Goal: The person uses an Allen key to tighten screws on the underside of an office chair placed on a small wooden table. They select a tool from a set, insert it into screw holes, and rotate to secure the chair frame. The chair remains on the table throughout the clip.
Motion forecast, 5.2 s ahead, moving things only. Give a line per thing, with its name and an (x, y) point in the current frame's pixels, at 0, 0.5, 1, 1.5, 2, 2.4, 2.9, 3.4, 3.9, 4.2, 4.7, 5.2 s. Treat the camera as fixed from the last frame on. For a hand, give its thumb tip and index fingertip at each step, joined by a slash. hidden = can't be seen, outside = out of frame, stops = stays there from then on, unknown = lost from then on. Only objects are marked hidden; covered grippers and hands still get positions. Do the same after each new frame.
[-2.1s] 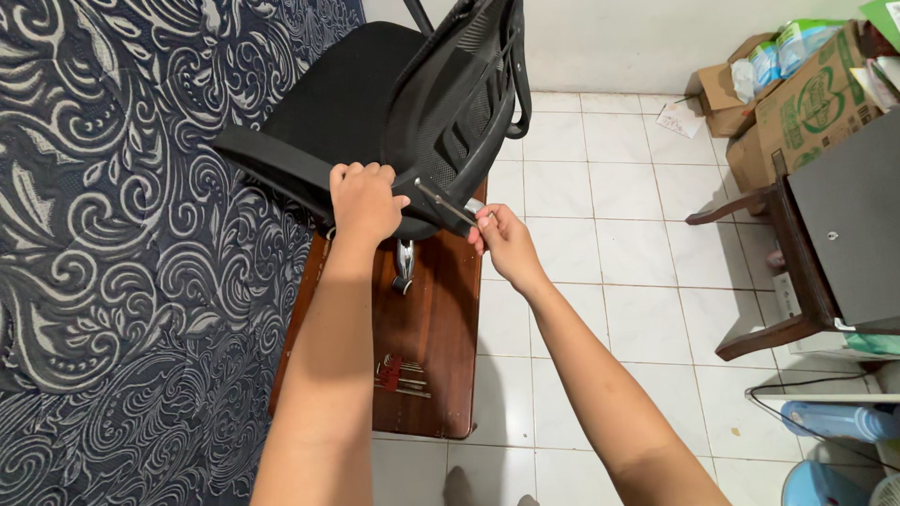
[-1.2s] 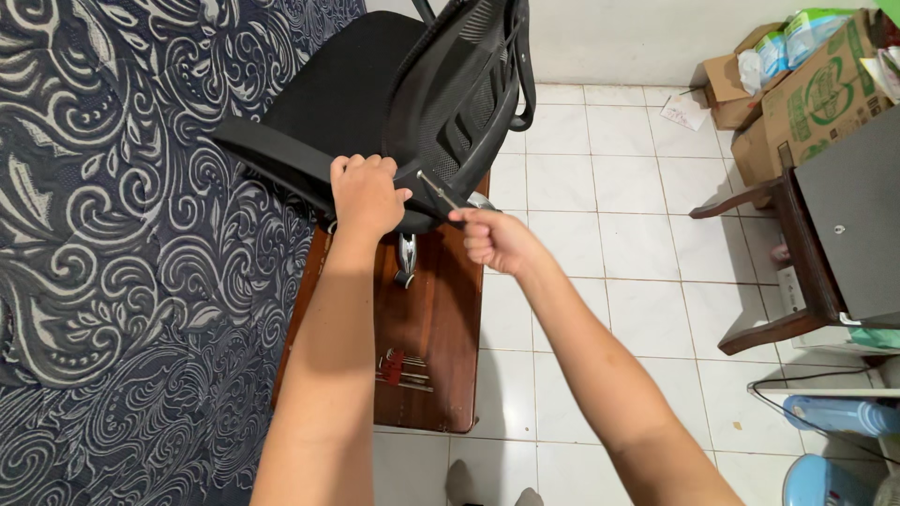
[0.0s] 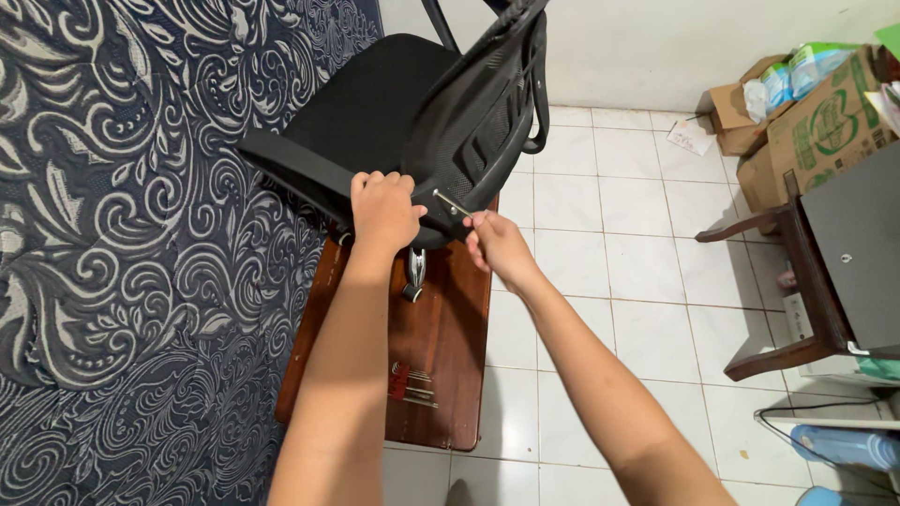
right hand: (479, 218)/(470, 219) (487, 218)/(472, 222) (492, 224)/(485, 230) (488, 220)/(484, 211) (499, 223)/(474, 220) (487, 239)/(479, 229) (498, 220)/(485, 217) (489, 229)/(480, 226) (488, 234)/(480, 228) (496, 229)/(498, 221) (498, 224)/(485, 216) (483, 236)/(476, 229)

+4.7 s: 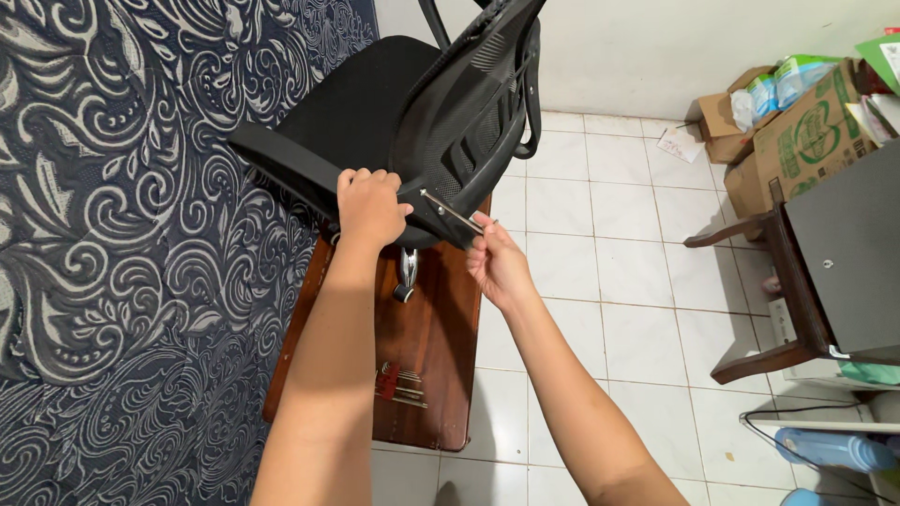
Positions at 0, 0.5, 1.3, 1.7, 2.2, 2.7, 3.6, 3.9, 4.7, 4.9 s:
right hand: (487, 222)/(474, 214) (472, 235)/(465, 228) (483, 222)/(476, 221) (477, 234)/(478, 212) (482, 232)/(481, 226) (491, 227)/(490, 218) (482, 236)/(481, 227) (489, 218)/(486, 220) stops

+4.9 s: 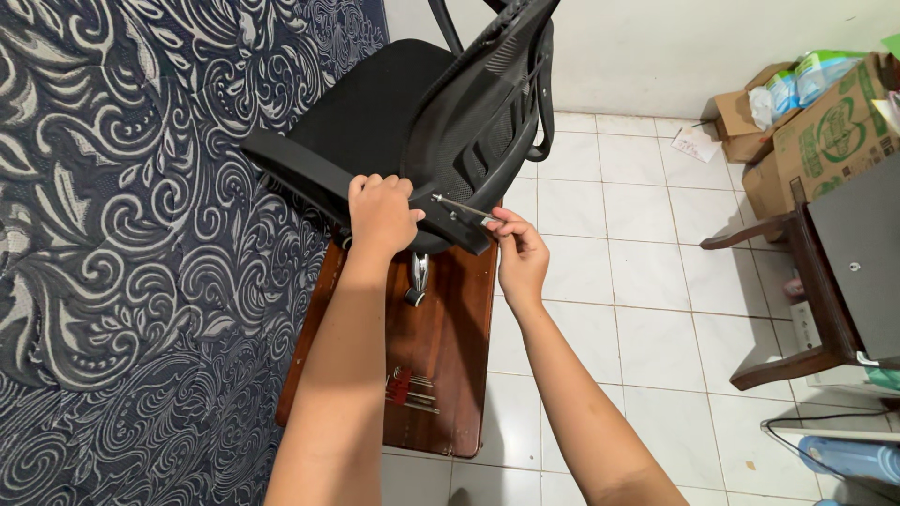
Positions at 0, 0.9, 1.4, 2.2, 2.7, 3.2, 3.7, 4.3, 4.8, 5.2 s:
long silver Allen key: (468, 209) (472, 273) (479, 344) (477, 340) (468, 322) (527, 247) (729, 132) outside outside (782, 59)
black mesh office chair: (420, 136) (451, 215) (451, 215) (451, 215) (451, 215) (451, 215) (522, 80) (630, 53) (688, 31) (506, 47)
small silver screw: (436, 197) (439, 281) hidden hidden hidden (344, 431) hidden hidden hidden hidden
left hand: (421, 212)/(406, 201) (446, 279)/(442, 274) (422, 394)/(419, 388) (400, 387)/(398, 377) (358, 376)/(351, 356) (327, 248)/(321, 211) (554, 22)/outside outside outside (626, 61)/(629, 17)
right hand: (503, 227)/(499, 231) (505, 269)/(505, 270) (504, 334)/(503, 334) (501, 330)/(499, 330) (497, 313)/(496, 313) (569, 269)/(574, 265) (759, 178)/(759, 168) outside/(879, 86) outside/(886, 97) (805, 92)/(783, 109)

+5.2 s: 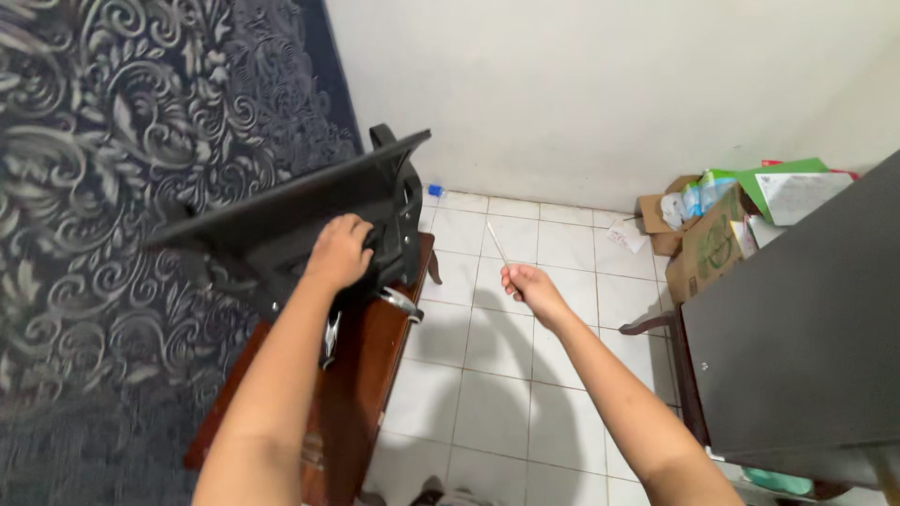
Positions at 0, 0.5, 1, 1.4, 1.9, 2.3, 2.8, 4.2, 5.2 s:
long silver Allen key: (498, 246) (452, 246) (428, 236) stops
left hand: (369, 253)/(370, 228) (393, 230)/(389, 209) (385, 227)/(389, 215) stops
right hand: (511, 269)/(501, 277) (465, 260)/(458, 268) (441, 251)/(435, 261) (435, 246)/(430, 256) (435, 246)/(430, 254) (434, 246)/(429, 253) (432, 246)/(426, 252) (444, 248)/(430, 254) (440, 249)/(432, 252)

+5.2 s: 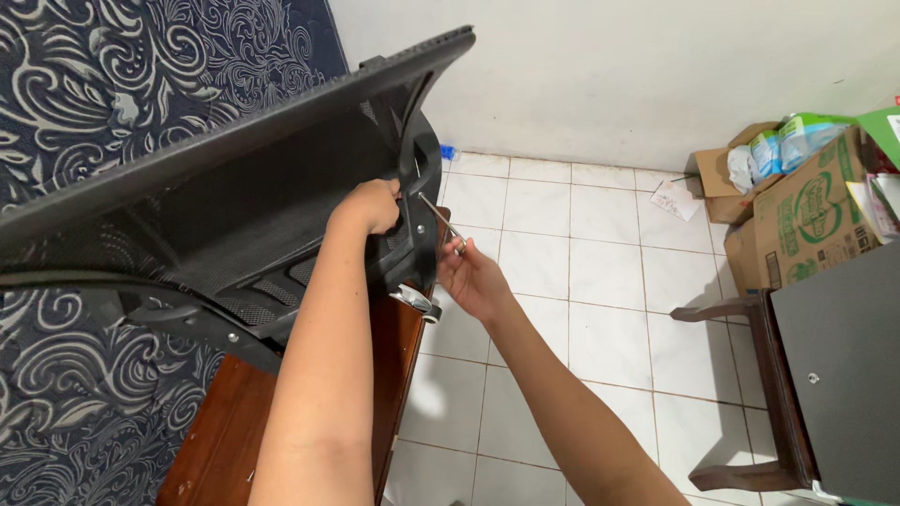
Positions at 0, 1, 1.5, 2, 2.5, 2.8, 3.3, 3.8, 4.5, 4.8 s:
long silver Allen key: (444, 221) (436, 221) (435, 216) (441, 221) (432, 206) (439, 208) (434, 200) stops
left hand: (387, 214)/(397, 199) (381, 221)/(399, 201) (385, 225)/(399, 202) (384, 215)/(384, 211) (447, 223)/(458, 233) (447, 232)/(463, 227) (448, 206)/(454, 215) stops
right hand: (469, 239)/(459, 245) (458, 245)/(447, 244) (465, 252)/(453, 232) (469, 241)/(461, 243) (460, 228)/(459, 237) (451, 237)/(457, 248) (456, 237)/(458, 227) (465, 222)/(452, 230) (461, 232)/(454, 224) (463, 223)/(449, 240)

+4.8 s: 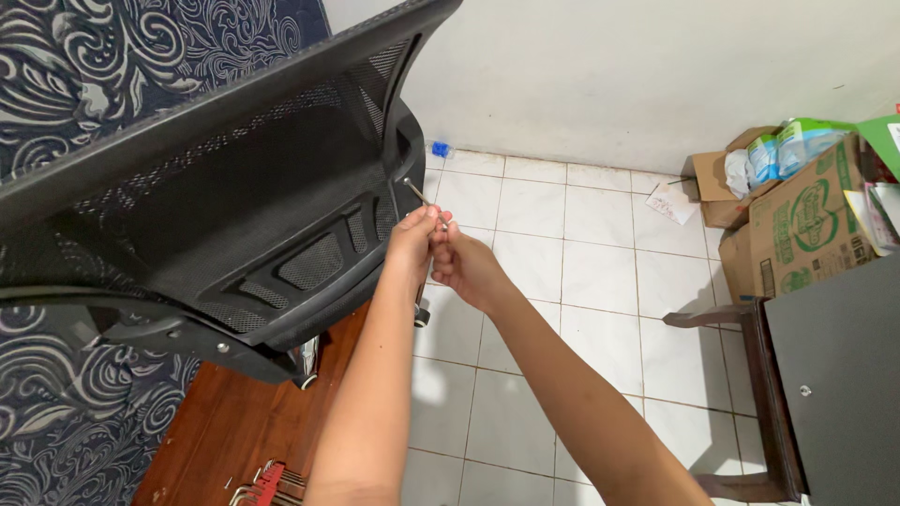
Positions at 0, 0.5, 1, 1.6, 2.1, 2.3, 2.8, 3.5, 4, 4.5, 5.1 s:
long silver Allen key: (425, 201) (425, 207) (428, 208) (424, 205) (429, 208) (431, 213) (427, 206) (429, 208) (434, 214) (427, 207) (433, 219)
left hand: (432, 209)/(441, 212) (434, 207)/(445, 211) (433, 208)/(443, 208) (435, 206)/(444, 212) (430, 205)/(433, 206) (431, 205)/(435, 204) (431, 209)/(436, 203) (433, 206)/(437, 198) (430, 205)/(434, 203) (430, 201)/(436, 201) (423, 206)/(428, 197)
right hand: (452, 225)/(438, 243) (455, 240)/(450, 227) (453, 225)/(451, 243) (448, 232)/(442, 250) (462, 245)/(458, 236) (454, 242)/(467, 229) (456, 236)/(451, 233) (443, 239)/(435, 249) (469, 231)/(466, 234) (459, 247)/(440, 219) (451, 242)/(448, 227)

